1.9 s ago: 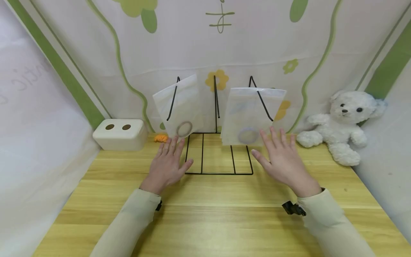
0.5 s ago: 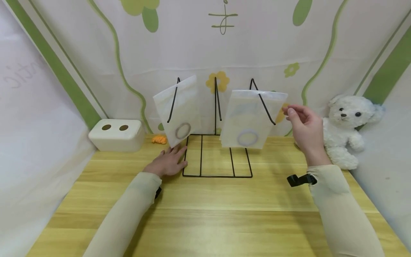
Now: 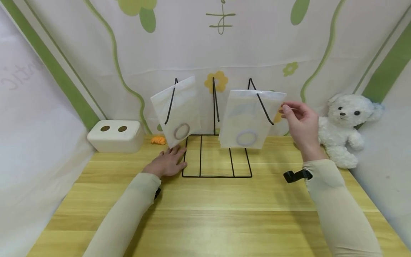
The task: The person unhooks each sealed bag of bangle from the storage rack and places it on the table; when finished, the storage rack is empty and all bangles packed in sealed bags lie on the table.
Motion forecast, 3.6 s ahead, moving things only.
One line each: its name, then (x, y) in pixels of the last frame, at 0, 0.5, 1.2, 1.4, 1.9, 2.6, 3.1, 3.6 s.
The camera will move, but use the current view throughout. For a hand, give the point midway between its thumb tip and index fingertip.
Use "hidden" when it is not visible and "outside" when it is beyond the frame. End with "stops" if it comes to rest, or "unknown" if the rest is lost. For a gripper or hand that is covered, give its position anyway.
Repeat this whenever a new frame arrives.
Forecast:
sealed bag with lavender bangle: (250, 119) (251, 119) (252, 119) (253, 120) (256, 122) (261, 129) (262, 137) (264, 144)
right hand: (285, 104) (285, 102) (284, 104) (285, 104) (289, 104) (296, 109) (299, 115) (303, 122)

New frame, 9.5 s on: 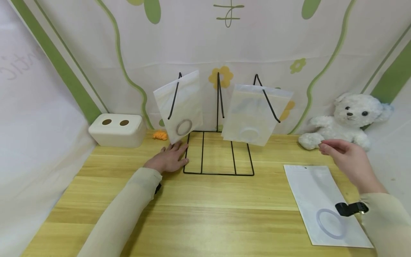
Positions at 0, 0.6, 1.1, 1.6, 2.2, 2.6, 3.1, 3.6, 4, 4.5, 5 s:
sealed bag with white bangle: (254, 115) (254, 115) (254, 115) (254, 115) (255, 116) (257, 116) (259, 117) (261, 118) (261, 122) (262, 130) hidden
right hand: (324, 145) (308, 124) (297, 109) (293, 100) (290, 99) (291, 99) (292, 99) (294, 100) (296, 102) (300, 108) unknown

